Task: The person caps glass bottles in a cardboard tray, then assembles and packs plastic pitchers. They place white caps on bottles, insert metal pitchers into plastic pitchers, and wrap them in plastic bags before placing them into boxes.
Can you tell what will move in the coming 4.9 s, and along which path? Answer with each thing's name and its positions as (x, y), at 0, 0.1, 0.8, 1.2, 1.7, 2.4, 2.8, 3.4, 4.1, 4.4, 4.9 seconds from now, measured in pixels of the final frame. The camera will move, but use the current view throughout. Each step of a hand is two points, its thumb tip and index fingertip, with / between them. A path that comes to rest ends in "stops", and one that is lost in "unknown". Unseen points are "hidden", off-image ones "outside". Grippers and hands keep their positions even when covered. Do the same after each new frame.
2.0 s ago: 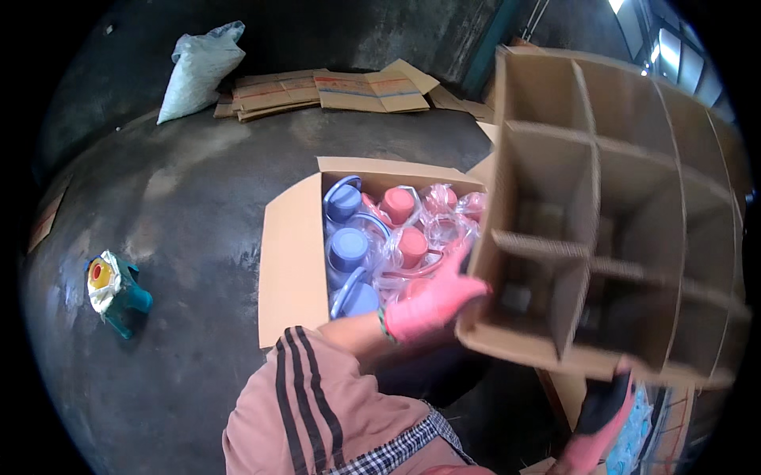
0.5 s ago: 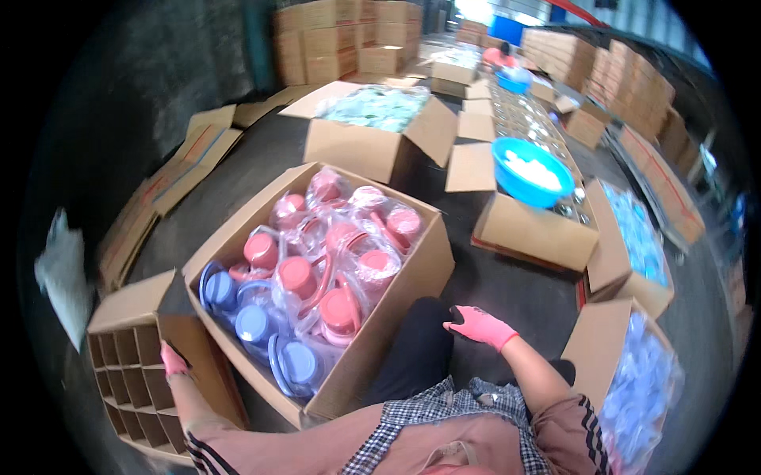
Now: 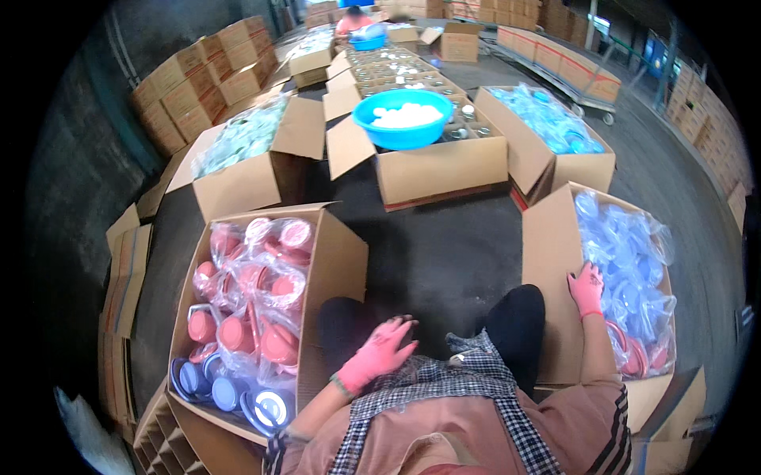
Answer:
cardboard box of purple pitchers: (606, 291) (606, 291) (608, 279) (601, 267) (602, 254) (608, 269) (604, 258) (610, 265) (607, 282) stops
left hand: (409, 344)/(407, 321) (441, 348)/(435, 333) unknown
right hand: (563, 277)/(580, 268) (570, 315)/(584, 307) (570, 328)/(577, 326) (574, 340)/(581, 340) (564, 331)/(572, 331) (570, 326)/(586, 320) (571, 271)/(584, 271) (573, 278)/(587, 281) (561, 271)/(573, 273) stops

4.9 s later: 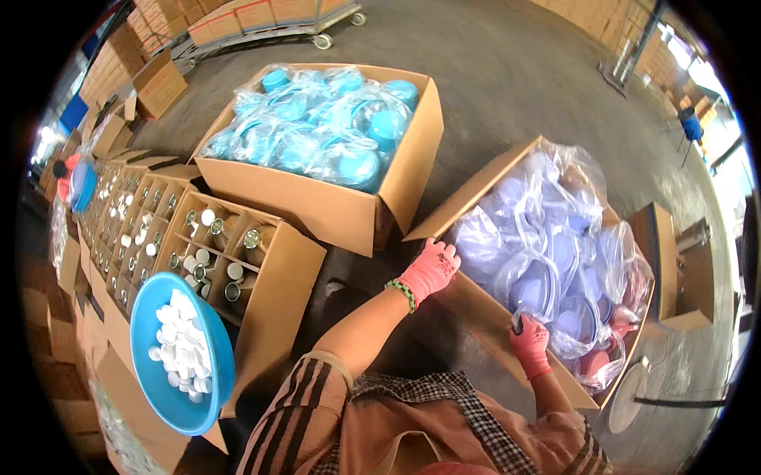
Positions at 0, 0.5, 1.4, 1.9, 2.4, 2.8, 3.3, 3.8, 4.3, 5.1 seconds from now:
cardboard box of purple pitchers: (547, 267) (497, 257) (463, 222) stops
blue basin of white caps: (182, 353) (182, 353) (182, 353) (181, 356) (108, 302) (117, 283) stops
left hand: (451, 277)/(447, 266) (376, 282)/(367, 267) (220, 436)/(226, 422) (206, 415)/(204, 406) (118, 341)/(119, 334) (126, 308)/(130, 304) (91, 443)/(83, 433) unknown
right hand: (508, 328)/(519, 322) (456, 317)/(464, 308) (354, 350)/(354, 318) (310, 368)/(297, 343) (294, 377)/(281, 357) (298, 372)/(290, 351) (256, 383)/(251, 376) unknown

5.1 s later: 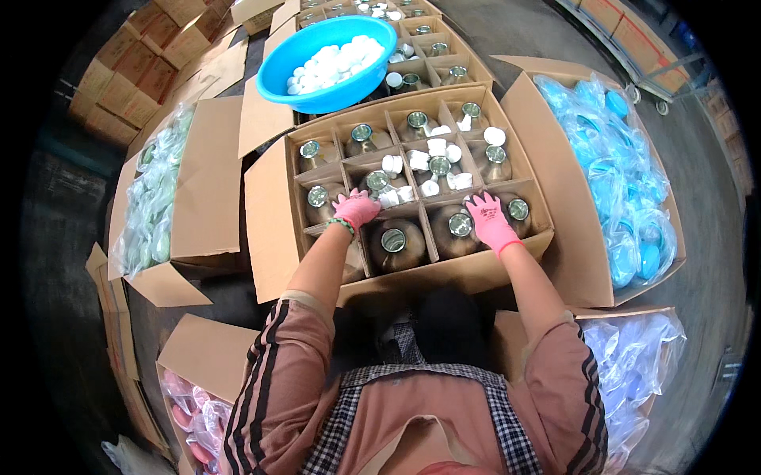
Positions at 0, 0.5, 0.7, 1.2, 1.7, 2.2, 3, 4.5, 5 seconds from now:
white bottle cap: (473, 202) (503, 192) (513, 207) stops
white bottle cap: hidden (368, 199) (347, 197) (310, 245) hidden hidden (323, 255) stops
white bottle cap: (429, 188) (429, 188) (429, 188) (429, 188) (426, 187) (461, 182) (452, 226) (460, 226) (460, 226)
white bottle cap: (389, 198) (389, 198) (389, 198) (389, 198) (389, 198) (389, 198) (379, 211) (391, 241) (391, 241)
white bottle cap: (405, 194) (405, 194) (405, 194) (405, 194) (405, 194) (405, 194) (405, 194) (404, 192) (374, 194)
white bottle cap: (461, 180) (461, 180) (461, 180) (461, 180) (461, 180) (461, 180) (461, 180) (453, 183) (386, 170)
left hand: (380, 203)/(364, 194) (377, 202)/(356, 183) (351, 196)/(332, 178) (320, 247)/(306, 239) (348, 266)/(332, 242) (346, 263)/(331, 240) (378, 215)/(369, 200) (414, 199)/(404, 182) (337, 199)/(323, 188)
right hand: (474, 216)/(466, 202) (494, 215)/(506, 191) (507, 215)/(519, 199) (502, 202)/(515, 197) (424, 188)/(429, 178) (455, 220)/(460, 186) (444, 236)/(454, 210) (451, 190)/(456, 186) (387, 183)/(393, 157)

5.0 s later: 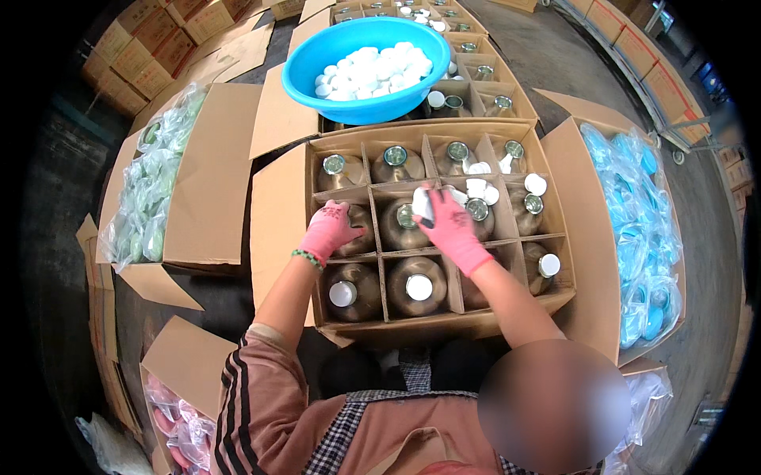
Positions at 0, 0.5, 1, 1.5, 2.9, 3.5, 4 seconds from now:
white bottle cap: (405, 228) (370, 225) (336, 222) stops
white bottle cap: (422, 204) (416, 210) (410, 217) stops
white bottle cap: (425, 196) (425, 196) (435, 192) (437, 208) hidden hidden hidden
white bottle cap: (476, 188) (476, 188) (476, 188) (474, 187) (414, 141) (404, 148) (396, 153)
left hand: (360, 224)/(345, 207) (355, 227)/(343, 209) (448, 199)/(432, 187) (444, 225)/(437, 203) (355, 166)/(339, 149) stops
right hand: (420, 219)/(431, 191) (391, 223)/(392, 207) (456, 210)/(464, 193) (472, 197)/(476, 179) (411, 150)/(425, 131) (381, 161)/(392, 144) (482, 172)/(489, 166)

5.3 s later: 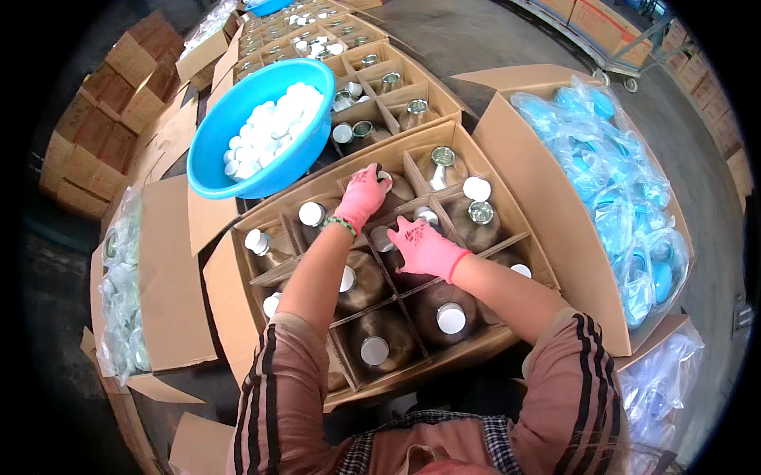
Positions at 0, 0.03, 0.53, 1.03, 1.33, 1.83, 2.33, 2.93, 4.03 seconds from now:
white bottle cap: (477, 189) (477, 189) (477, 189) (480, 179) (483, 202) (494, 206) (481, 210) hidden (478, 209)
left hand: (391, 178)/(375, 165) (393, 179)/(379, 168) (399, 185)/(382, 173) (402, 204)/(379, 180) (403, 251)/(395, 244) (406, 242)/(400, 226) (404, 243)/(399, 231) (399, 243)/(382, 223) (434, 410)/(427, 371)
right hand: (399, 262)/(401, 235) (400, 264)/(401, 238) (399, 254)/(408, 231) (476, 195)/(485, 173) (476, 210)/(488, 191) (494, 215)/(496, 188) (479, 219)/(485, 201) (461, 209)/(472, 197) (440, 141)/(455, 131)

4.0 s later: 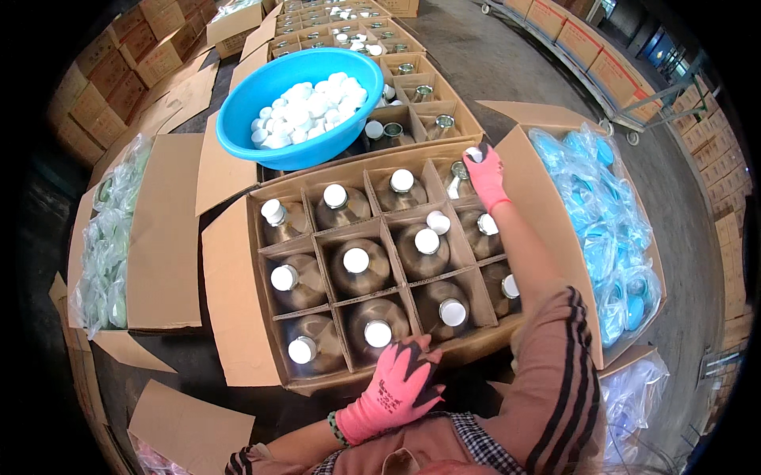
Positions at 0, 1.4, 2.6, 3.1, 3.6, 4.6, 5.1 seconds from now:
white bottle cap: (473, 156) (460, 167) stops
left hand: (434, 393)/(435, 353) (406, 418)/(409, 386) (423, 367)/(413, 333) (415, 365)/(407, 332) (405, 395)/(411, 365) (393, 357)/(376, 341) (313, 427)/(295, 423)
right hand: (460, 156)/(474, 151) (451, 188)/(464, 189) (460, 209)/(451, 191) (371, 279)/(354, 254) (418, 373)/(408, 364) (412, 305)/(416, 275) (427, 385)/(438, 351)

